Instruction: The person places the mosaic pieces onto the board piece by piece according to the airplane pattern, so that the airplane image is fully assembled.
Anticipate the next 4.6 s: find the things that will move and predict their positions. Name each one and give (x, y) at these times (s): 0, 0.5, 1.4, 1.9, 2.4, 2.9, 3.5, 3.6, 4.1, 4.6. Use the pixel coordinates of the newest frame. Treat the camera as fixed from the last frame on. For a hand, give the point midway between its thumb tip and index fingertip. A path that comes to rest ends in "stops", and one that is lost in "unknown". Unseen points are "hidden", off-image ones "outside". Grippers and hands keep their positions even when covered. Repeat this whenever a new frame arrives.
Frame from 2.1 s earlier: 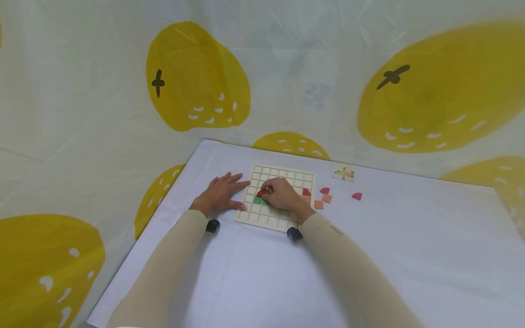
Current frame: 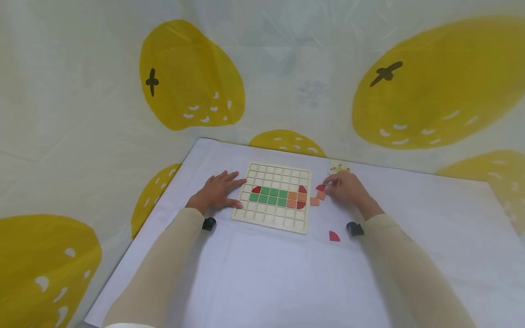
red quarter-circle mosaic piece: (321, 188) (319, 186) (307, 188) (294, 192) (278, 195) (264, 197) (251, 197) (250, 196) (245, 196) (244, 196)
right hand: (329, 187) (326, 187) (316, 189) (300, 193) (286, 197) (271, 198) (257, 198) (256, 198) (251, 197) (251, 197)

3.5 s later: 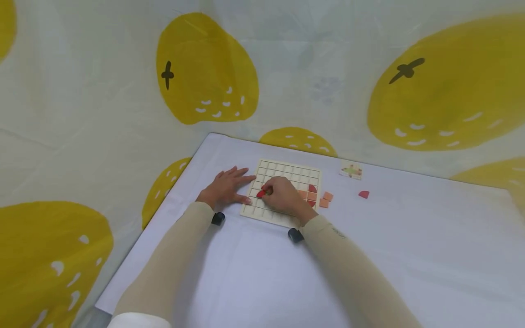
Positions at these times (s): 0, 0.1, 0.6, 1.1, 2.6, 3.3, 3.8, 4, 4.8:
right hand: (267, 195) (266, 196) (261, 195) (260, 195) (287, 199) (352, 228) (340, 210) (335, 206) (332, 206)

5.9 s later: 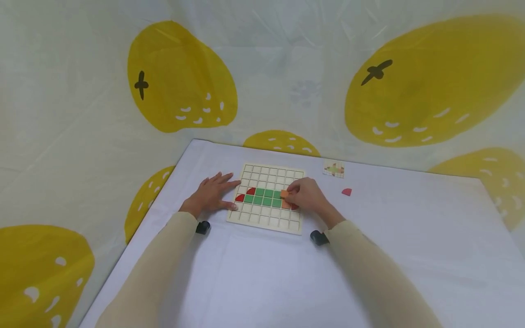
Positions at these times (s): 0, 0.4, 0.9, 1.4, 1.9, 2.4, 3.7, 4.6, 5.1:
orange square mosaic piece: (285, 194) (278, 192) (273, 189) (271, 187) stops
right hand: (291, 196) (285, 194) (280, 190) (278, 188) (277, 187) (276, 186) (276, 186) (338, 184) (356, 191)

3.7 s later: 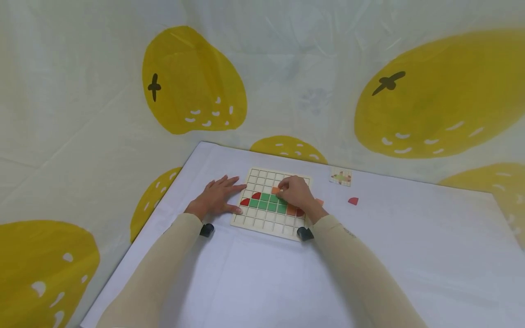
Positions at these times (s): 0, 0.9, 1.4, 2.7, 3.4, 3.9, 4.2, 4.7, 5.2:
red quarter-circle mosaic piece: (354, 200) (354, 200) (354, 199) (344, 197) (321, 192) (306, 191) (299, 191) (290, 187) (284, 185)
right hand: (282, 192) (345, 192) (363, 200) (352, 199) (329, 194) (314, 192) (306, 191) (298, 189) (291, 186)

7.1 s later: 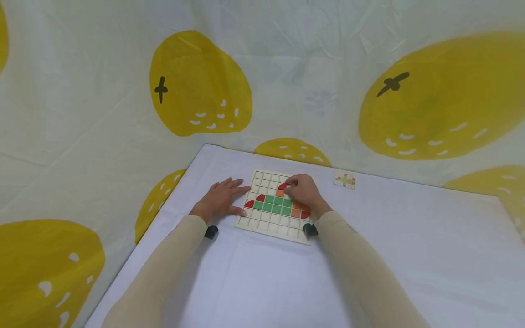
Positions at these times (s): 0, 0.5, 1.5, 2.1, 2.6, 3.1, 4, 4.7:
orange square mosaic piece: (323, 205) (323, 205) (323, 205) (322, 205) (319, 206) (310, 210) (295, 219) (285, 220)
right hand: (290, 187) (290, 186) (328, 200) (330, 207) (326, 208) (318, 211) (299, 221) (289, 223)

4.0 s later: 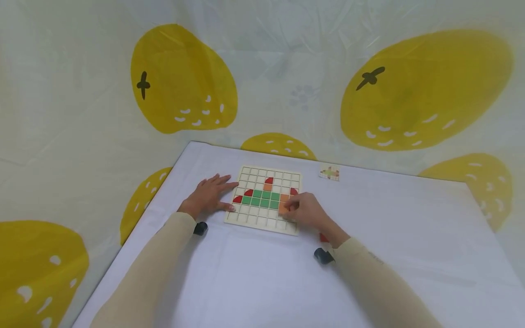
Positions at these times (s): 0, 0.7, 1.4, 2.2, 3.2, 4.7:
orange square mosaic piece: (283, 211) (273, 214) (265, 214) stops
right hand: (287, 213) (278, 216) (270, 216) (269, 214) (278, 211) (320, 238)

